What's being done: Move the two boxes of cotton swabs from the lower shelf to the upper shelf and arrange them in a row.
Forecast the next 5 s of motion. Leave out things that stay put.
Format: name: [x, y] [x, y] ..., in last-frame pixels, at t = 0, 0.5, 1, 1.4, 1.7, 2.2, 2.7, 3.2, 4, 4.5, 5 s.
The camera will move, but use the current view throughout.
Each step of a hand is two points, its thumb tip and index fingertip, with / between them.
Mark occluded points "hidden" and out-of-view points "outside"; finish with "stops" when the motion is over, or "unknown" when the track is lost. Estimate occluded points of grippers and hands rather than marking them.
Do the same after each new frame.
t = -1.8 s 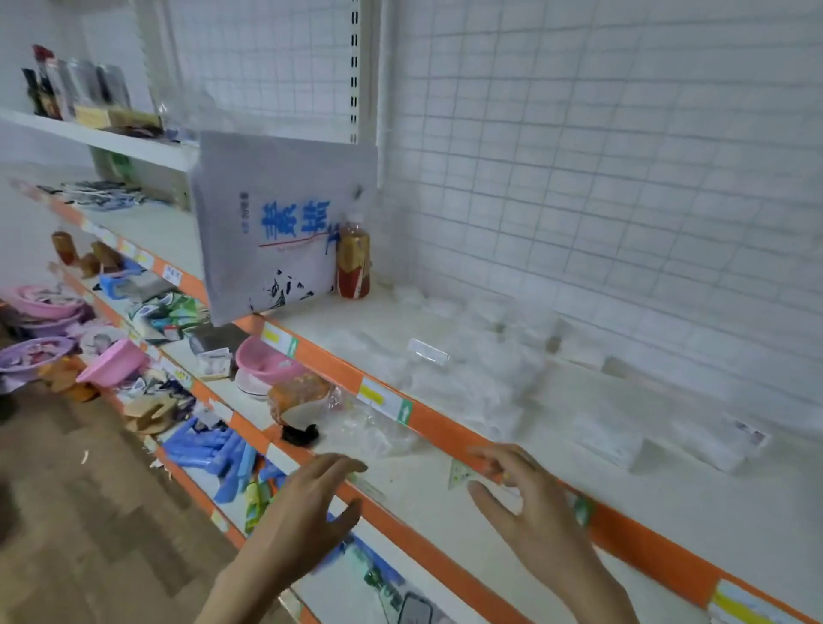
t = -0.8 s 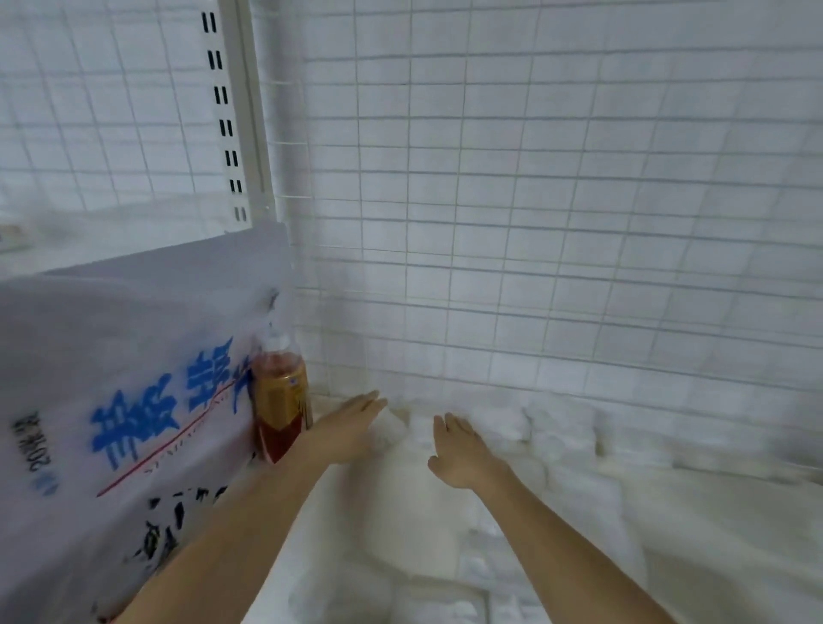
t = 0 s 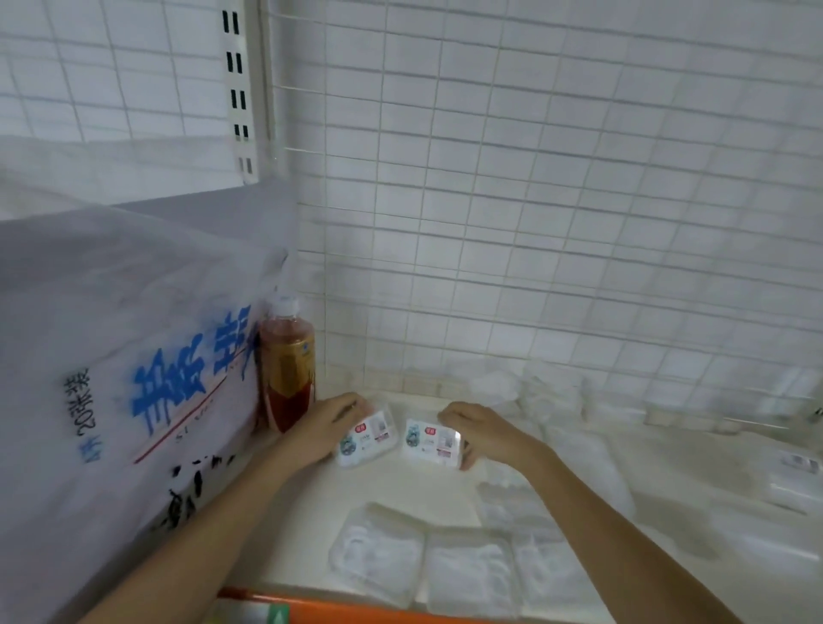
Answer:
flat clear cotton swab box: [366, 439] [362, 443] [555, 484] outside outside outside outside outside stops
flat clear cotton swab box: [432, 443] [417, 441] [677, 527] outside outside outside outside outside outside outside outside
left hand: [366, 407]/[367, 418] [370, 465]/[358, 411] [567, 527]/[573, 446] outside outside outside outside outside outside outside outside
right hand: [437, 415]/[440, 431] [406, 470]/[418, 423] [657, 556]/[680, 477] outside outside outside outside outside outside outside outside

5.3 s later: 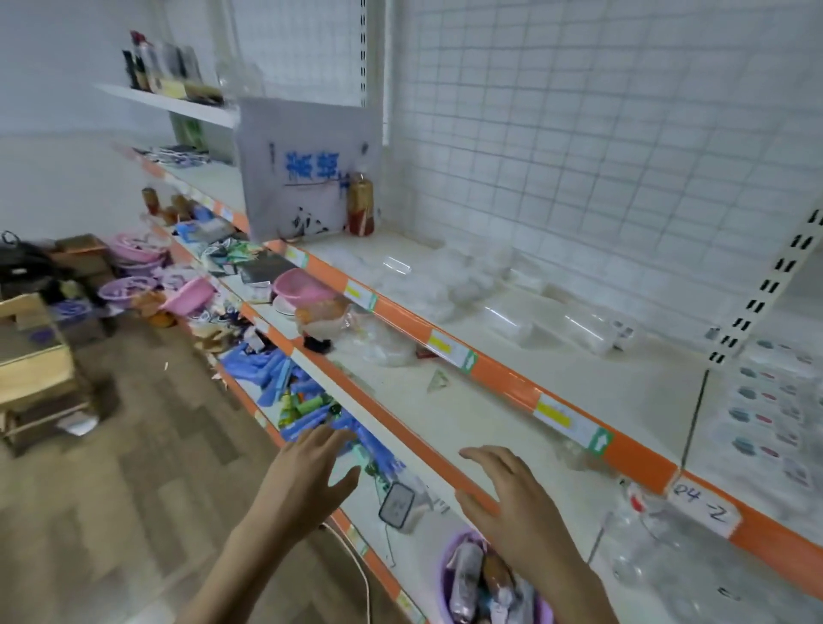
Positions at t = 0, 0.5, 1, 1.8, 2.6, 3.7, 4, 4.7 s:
round cotton swab container: [509, 323] [509, 323] [509, 323] [503, 285] [523, 275] outside outside outside
round cotton swab container: [589, 331] [589, 331] [594, 331] [528, 299] [552, 301] hidden hidden outside
left hand: [358, 474]/[353, 453] [410, 355]/[414, 334] [499, 329]/[517, 293] [502, 292]/[528, 268] [540, 259]/[550, 272] outside unknown
right hand: [459, 480]/[455, 440] [517, 351]/[521, 329] [575, 334]/[602, 314] [518, 305]/[541, 287] [559, 279]/[567, 284] unknown

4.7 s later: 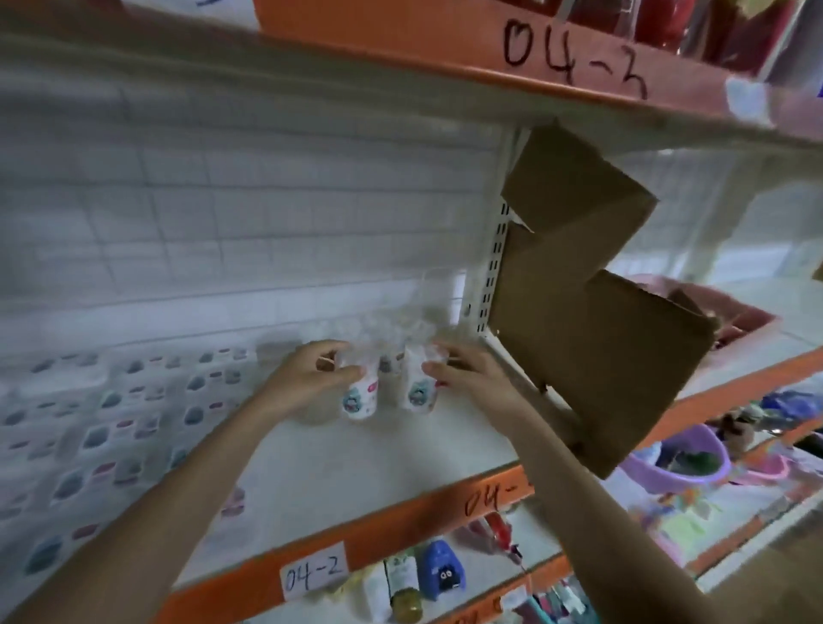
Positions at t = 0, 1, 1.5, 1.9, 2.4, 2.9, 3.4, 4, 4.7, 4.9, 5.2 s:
round cotton swab container: [359, 385] [332, 390] [333, 389] [332, 390] [332, 390] [332, 390] [332, 386] [332, 386] hidden hidden hidden
round cotton swab container: [419, 378] [358, 384] [359, 383] [359, 384] [359, 384] [361, 383] [359, 374] stops
left hand: [366, 369]/[360, 350] [332, 377]/[314, 355] [333, 378]/[318, 356] [333, 376]/[319, 355] [331, 380]/[320, 358] [335, 379]/[319, 354] [385, 468]/[368, 438] outside unknown
right hand: [418, 367]/[424, 346] [368, 376]/[368, 346] [362, 374]/[372, 348] [367, 367]/[371, 349] [365, 366]/[374, 350] [365, 364]/[374, 347] [418, 458]/[411, 430] outside unknown

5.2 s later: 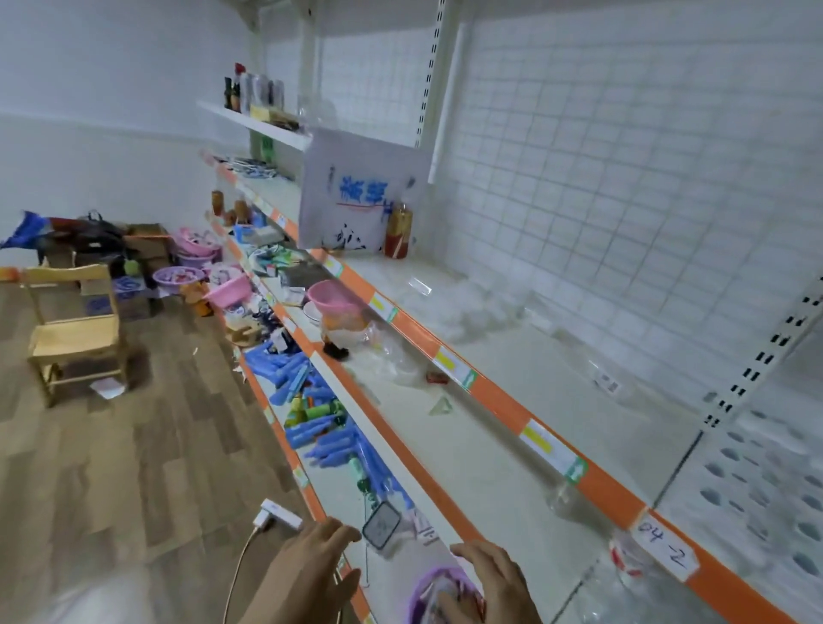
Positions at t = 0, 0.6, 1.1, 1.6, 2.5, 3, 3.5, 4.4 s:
flat clear cotton swab box: [419, 288] [419, 288] [428, 293] [419, 284] [448, 287] [555, 473] outside outside
flat clear cotton swab box: hidden hidden [453, 296] [447, 298] [480, 337] [573, 582] outside outside
left hand: [358, 590]/[364, 570] [400, 298]/[403, 269] [423, 294]/[434, 289] [425, 273]/[430, 282] [432, 291]/[463, 281] [517, 473]/[569, 450] outside outside
right hand: [435, 601]/[434, 550] [444, 298]/[447, 282] [445, 295]/[451, 291] [464, 287]/[459, 289] [468, 348]/[495, 320] [533, 587]/[605, 564] outside outside

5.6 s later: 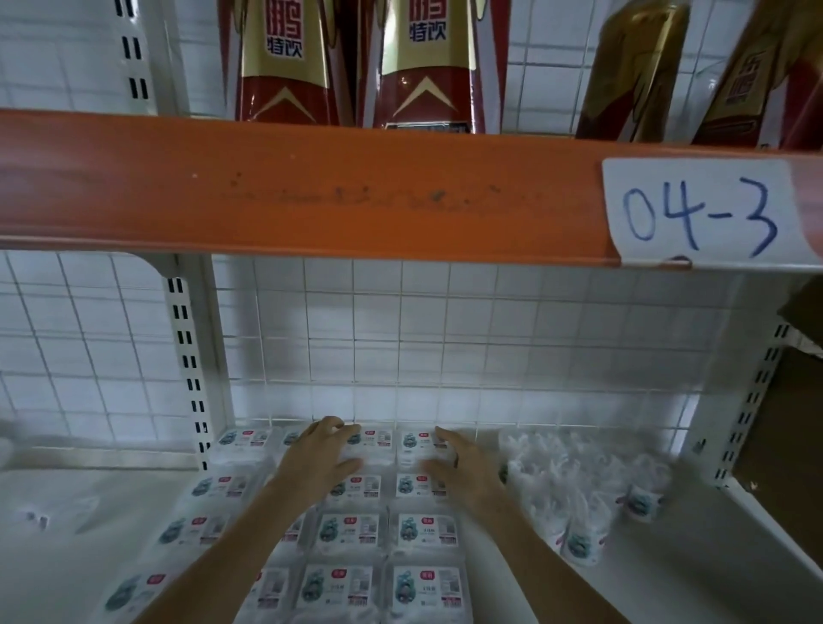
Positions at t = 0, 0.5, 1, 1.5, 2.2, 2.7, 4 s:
left hand: [365, 453]/[359, 421] [363, 456]/[360, 415] [342, 580]/[348, 549] outside unknown
right hand: [424, 464]/[436, 432] [416, 458]/[433, 419] [404, 594]/[402, 550] outside unknown

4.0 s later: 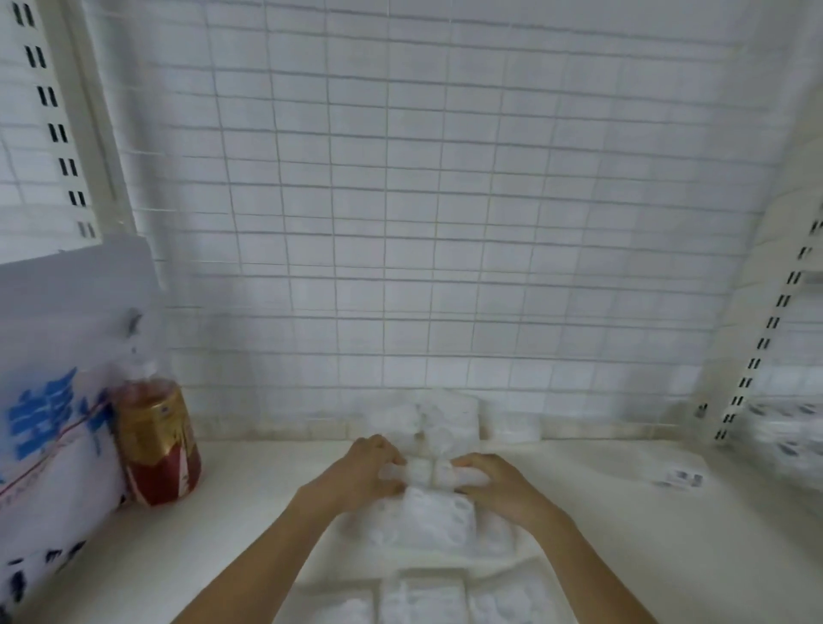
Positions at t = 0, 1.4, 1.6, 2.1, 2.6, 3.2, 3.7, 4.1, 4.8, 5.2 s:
flat clear cotton swab box: [405, 473] [389, 481] [375, 485] [394, 456] outside outside outside outside outside outside
flat clear cotton swab box: [460, 475] [450, 494] [445, 475] [489, 477] outside outside outside outside outside outside
left hand: [405, 481]/[405, 456] [393, 503]/[386, 451] [376, 508]/[375, 454] [386, 477]/[397, 420] outside/[784, 604] outside outside outside outside outside
right hand: [455, 491]/[453, 463] [451, 454]/[461, 467] [443, 459]/[462, 453] [484, 503]/[490, 441] outside outside outside outside outside outside

